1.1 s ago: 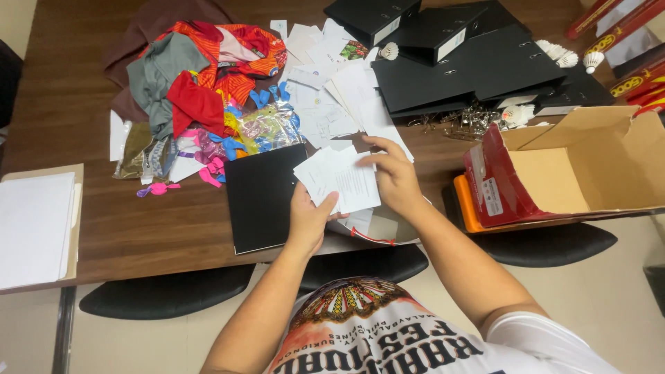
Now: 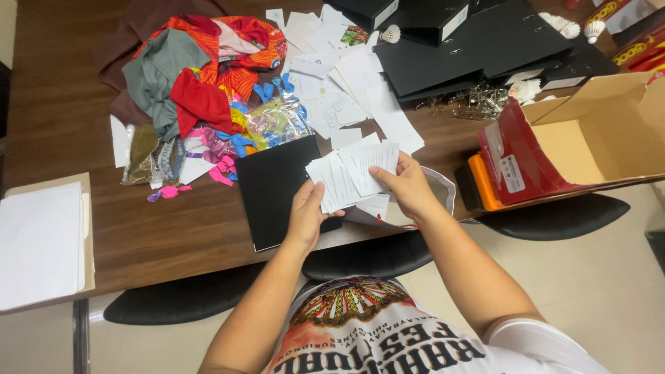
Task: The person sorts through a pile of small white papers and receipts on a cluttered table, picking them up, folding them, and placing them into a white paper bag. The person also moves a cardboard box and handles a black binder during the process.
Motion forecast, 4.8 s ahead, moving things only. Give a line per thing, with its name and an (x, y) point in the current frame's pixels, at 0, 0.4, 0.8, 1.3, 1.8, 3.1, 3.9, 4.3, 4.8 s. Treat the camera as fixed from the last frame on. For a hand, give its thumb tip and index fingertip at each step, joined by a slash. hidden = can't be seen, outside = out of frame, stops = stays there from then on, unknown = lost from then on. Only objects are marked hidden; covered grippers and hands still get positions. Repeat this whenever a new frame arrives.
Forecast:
stack of small white papers: (351, 175) (348, 177) (347, 173) (354, 177) (348, 177) (338, 192) (329, 192) (331, 199) (358, 184)
left hand: (319, 183)/(333, 177) (330, 186)/(337, 177) (334, 183)/(334, 166) (339, 190)/(341, 173) (322, 185)/(333, 172) (348, 186)/(355, 165) (352, 194)/(333, 165) (344, 198)/(336, 169) (367, 199)/(345, 158)
right hand: (374, 169)/(371, 156) (362, 172)/(361, 163) (364, 178)/(361, 168) (370, 169)/(364, 157) (364, 166)/(363, 160) (345, 200)/(341, 174) (362, 177)/(339, 182) (350, 197)/(333, 189) (375, 184)/(370, 169)

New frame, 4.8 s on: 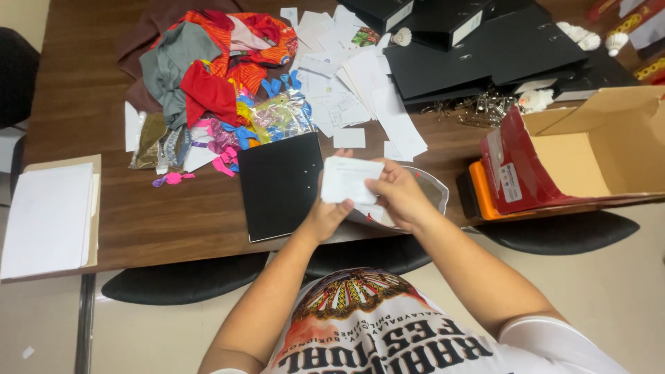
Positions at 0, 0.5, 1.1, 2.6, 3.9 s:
stack of small white papers: (350, 181) (389, 198) (374, 209) (379, 208) (373, 211)
white paper bag with red handles: (400, 205) (399, 195) (407, 199) (411, 210) (399, 218)
left hand: (355, 196)/(339, 154) (352, 193)/(346, 170) (359, 209)/(363, 185) (368, 212)/(373, 187) (351, 167)/(358, 162)
right hand: (368, 182)/(365, 167) (403, 195)/(404, 184) (379, 205)/(379, 200) (387, 203)/(384, 207) (443, 166)/(440, 161)

